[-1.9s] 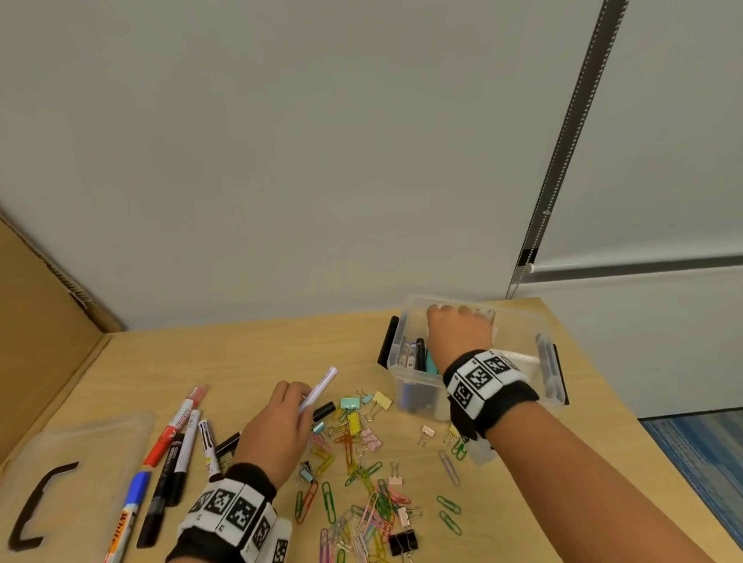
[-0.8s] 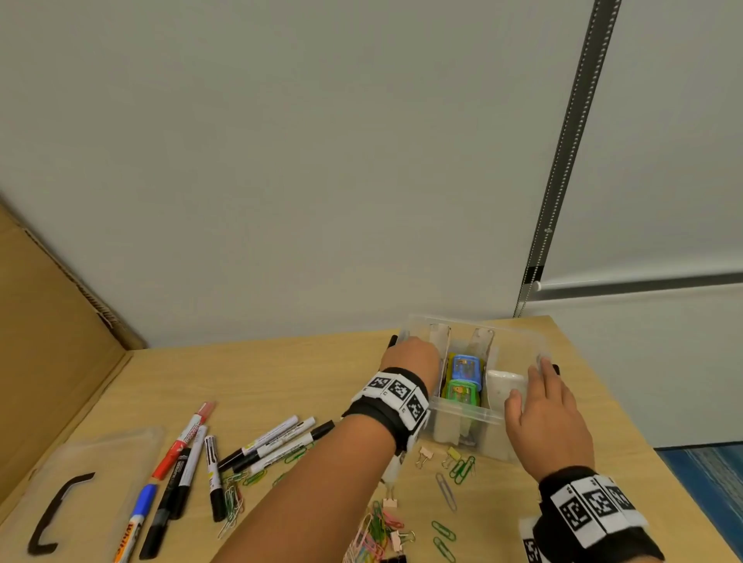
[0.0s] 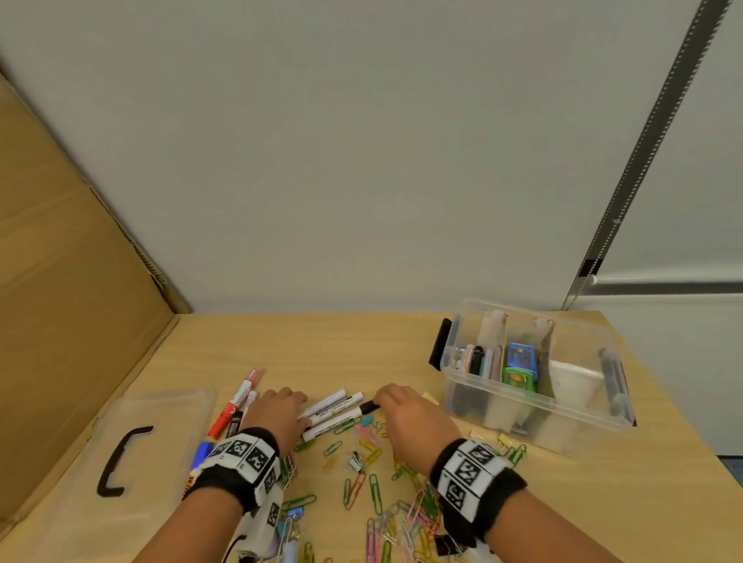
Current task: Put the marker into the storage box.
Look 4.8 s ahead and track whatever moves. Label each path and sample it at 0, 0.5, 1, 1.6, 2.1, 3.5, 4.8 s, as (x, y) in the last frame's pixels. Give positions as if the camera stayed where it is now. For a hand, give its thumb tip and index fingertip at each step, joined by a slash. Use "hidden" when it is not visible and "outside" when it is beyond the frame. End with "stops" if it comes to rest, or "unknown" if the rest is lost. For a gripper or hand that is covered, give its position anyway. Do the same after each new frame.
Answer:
white marker with black cap: (340, 420) (333, 427) (469, 331) (463, 353) hidden hidden hidden
pair of white markers: (327, 406) (321, 405) (324, 390) (356, 414) (489, 337) hidden hidden
left hand: (311, 413)/(309, 393) (316, 420)/(310, 412) (316, 403)/(316, 394) (344, 424)/(347, 415) (464, 353)/(460, 337) (216, 468)/(216, 448) (228, 465)/(224, 449)
right hand: (390, 415)/(373, 394) (384, 419)/(375, 405) (492, 344)/(487, 324) (480, 351)/(465, 342) (567, 379)/(576, 360) (411, 414)/(409, 405) (259, 429)/(267, 421)

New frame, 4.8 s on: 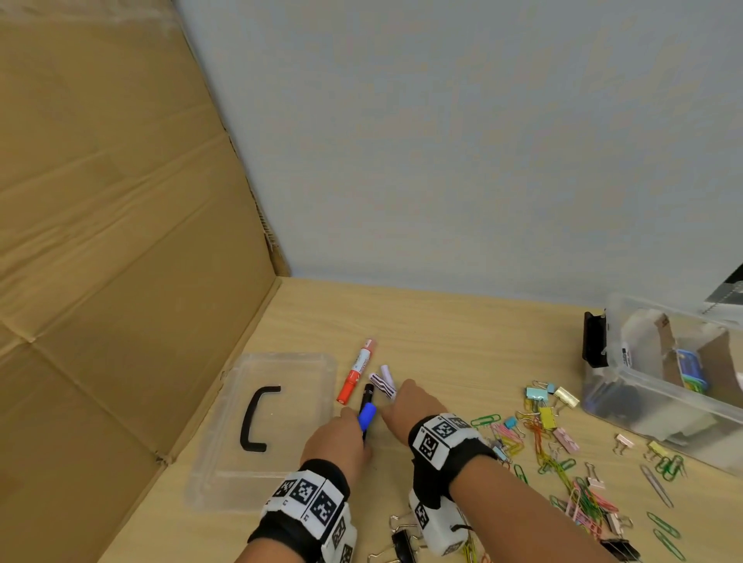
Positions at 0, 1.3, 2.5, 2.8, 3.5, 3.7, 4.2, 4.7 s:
bunch of blue, black and red markers: (363, 406) (434, 353) (513, 384) (632, 342) (659, 334) (663, 340) (659, 347) (632, 353)
pair of white markers with black caps: (385, 384) (681, 328) (647, 360) (647, 360) hidden hidden hidden hidden
clear plastic storage box: (679, 381) (679, 381) (679, 381) (679, 381) (679, 381) (679, 381) (679, 381) (712, 384)
left hand: (364, 434)/(352, 417) (434, 373)/(421, 362) (517, 408)/(502, 391) (633, 368)/(616, 349) (650, 337)/(629, 330) (661, 344)/(630, 340) (647, 342)/(652, 313) (662, 334)/(674, 311)
right hand: (392, 403)/(395, 395) (675, 348)/(673, 352) (719, 342)/(701, 320) outside outside outside outside outside

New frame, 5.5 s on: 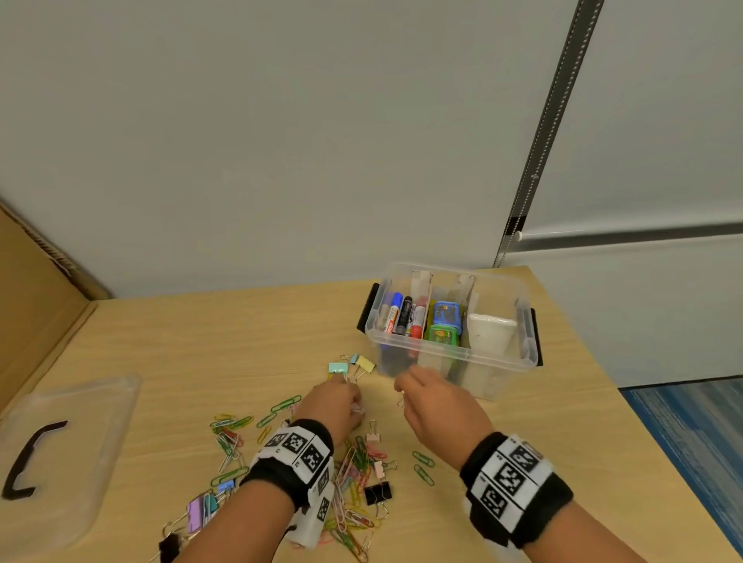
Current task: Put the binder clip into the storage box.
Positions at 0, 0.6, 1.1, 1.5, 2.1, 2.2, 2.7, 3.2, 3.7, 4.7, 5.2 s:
mint green binder clip: (338, 368) (338, 368) (338, 368) (334, 375) (320, 357) (318, 357) (327, 367) (448, 317) hidden hidden hidden
pink binder clip: (358, 410) (312, 369) hidden hidden hidden hidden hidden hidden hidden hidden hidden
left hand: (363, 409)/(360, 395) (323, 372)/(326, 365) (348, 365)/(323, 359) (341, 383)/(327, 370) (321, 357)/(322, 364) (319, 357)/(320, 362) (327, 367)/(331, 368) (452, 316)/(453, 312) (503, 293)/(493, 286) (343, 413)/(347, 385) (321, 403)/(324, 386)
right hand: (406, 400)/(394, 387) (409, 400)/(400, 382) (448, 413)/(436, 406) (432, 399)/(425, 384) (420, 411)/(424, 404) (422, 396)/(416, 399) (493, 287)/(487, 289) (513, 335)/(522, 300) (515, 341)/(519, 303) (394, 421)/(365, 413) (375, 431)/(371, 424)

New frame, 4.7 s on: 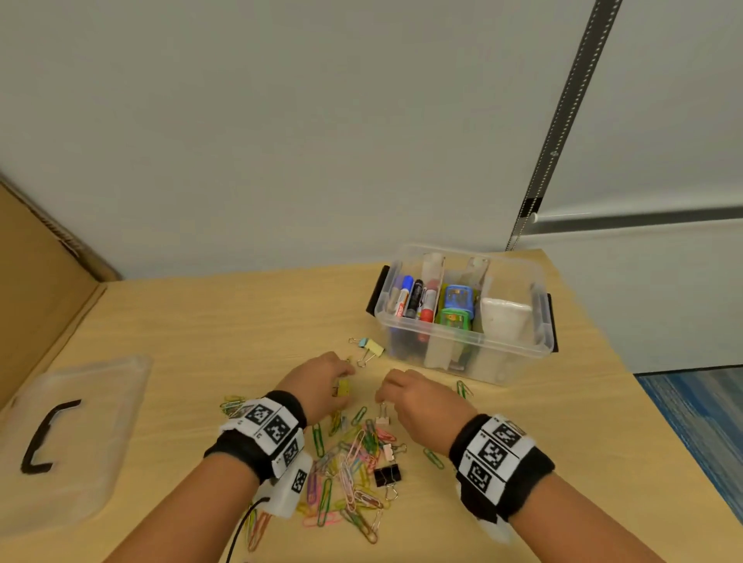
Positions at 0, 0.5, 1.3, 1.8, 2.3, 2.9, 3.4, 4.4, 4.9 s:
pale yellow binder clip: (375, 347) (375, 347) hidden hidden (511, 266) hidden hidden hidden hidden
bright yellow binder clip: (342, 387) (323, 377) hidden hidden hidden hidden hidden hidden hidden
small light blue binder clip: (363, 342) (363, 342) (363, 343) (343, 363) (335, 371) (362, 357) hidden hidden hidden
left hand: (352, 397)/(356, 369) (330, 386)/(333, 369) (352, 347)/(365, 334) (346, 366)/(345, 357) (337, 377)/(336, 367) (364, 366)/(363, 357) (507, 280)/(509, 266) (306, 352)/(313, 346) (306, 413)/(306, 403)
right hand: (404, 405)/(374, 397) (384, 415)/(381, 407) (373, 375)/(368, 349) (379, 394)/(384, 375) (510, 275)/(524, 266) (530, 310)/(542, 284) (536, 324)/(548, 286) (480, 351)/(488, 312) (378, 474)/(381, 446)

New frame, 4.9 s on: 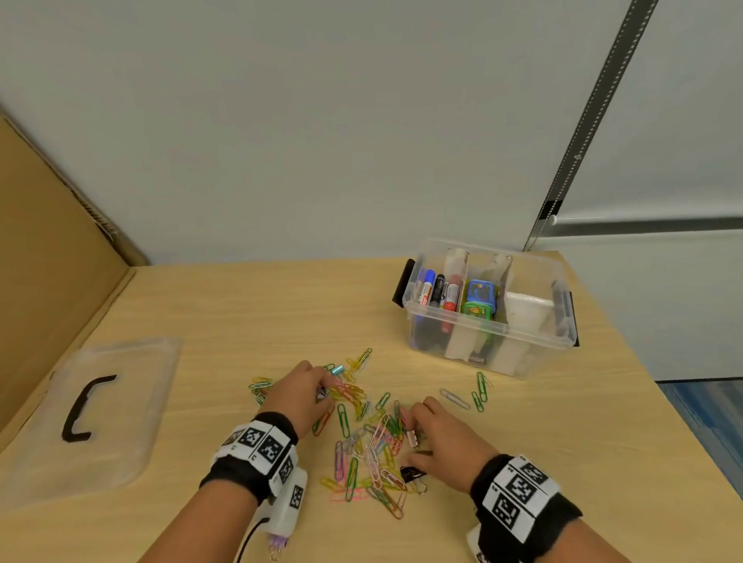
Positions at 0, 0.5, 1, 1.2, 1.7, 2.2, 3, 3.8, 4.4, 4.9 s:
black binder clip: (412, 472) (412, 472) (416, 466) (418, 457) (456, 372) (519, 277) hidden hidden hidden hidden
purple binder clip: hidden hidden (240, 467) (240, 467) (240, 467) (240, 467) (240, 467) (240, 467) (240, 467) (232, 444)
left hand: (333, 395)/(334, 386) (315, 400)/(317, 395) (315, 346)/(318, 360) (335, 371)/(338, 359) (333, 374)/(326, 369) (353, 375)/(346, 371) (543, 270)/(545, 263) (492, 323)/(496, 313) (237, 460)/(241, 438) (241, 454)/(242, 433)
right hand: (403, 455)/(406, 429) (441, 409)/(427, 416) (403, 476)/(410, 457) (405, 460)/(414, 451) (451, 378)/(452, 376) (528, 266)/(530, 261) (559, 321)/(571, 286) (560, 321)/(569, 293) (301, 430)/(293, 428) (259, 450)/(263, 436)

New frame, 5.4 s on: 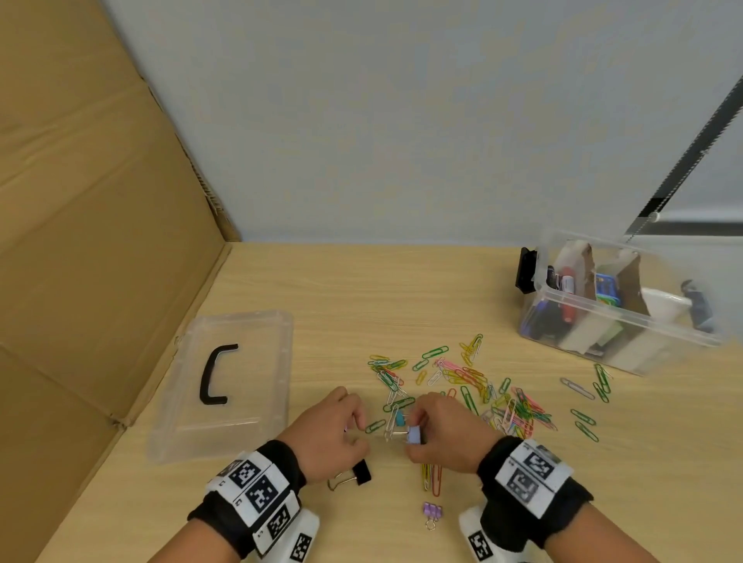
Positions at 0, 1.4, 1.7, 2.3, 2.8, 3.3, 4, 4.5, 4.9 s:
black binder clip: (361, 471) (391, 416) (386, 418) (385, 416) (361, 352) (434, 340) (487, 357) (667, 290) hidden
bunch of blue and lilac binder clips: (413, 434) (438, 484) (464, 422) (414, 415) (447, 391) (698, 289) hidden hidden hidden
left hand: (366, 437)/(365, 424) (406, 413)/(400, 400) (398, 410)/(392, 402) (391, 404)/(388, 398) (380, 348)/(377, 357) (457, 331)/(454, 344) (508, 350)/(510, 361) (693, 290)/(687, 298) (655, 292)/(652, 280)
right hand: (406, 449)/(409, 428) (423, 506)/(419, 491) (456, 403)/(442, 415) (412, 413)/(417, 401) (433, 396)/(437, 392) (667, 285)/(675, 284) (669, 266)/(652, 269) (694, 312)/(699, 282) (697, 315)/(703, 281)

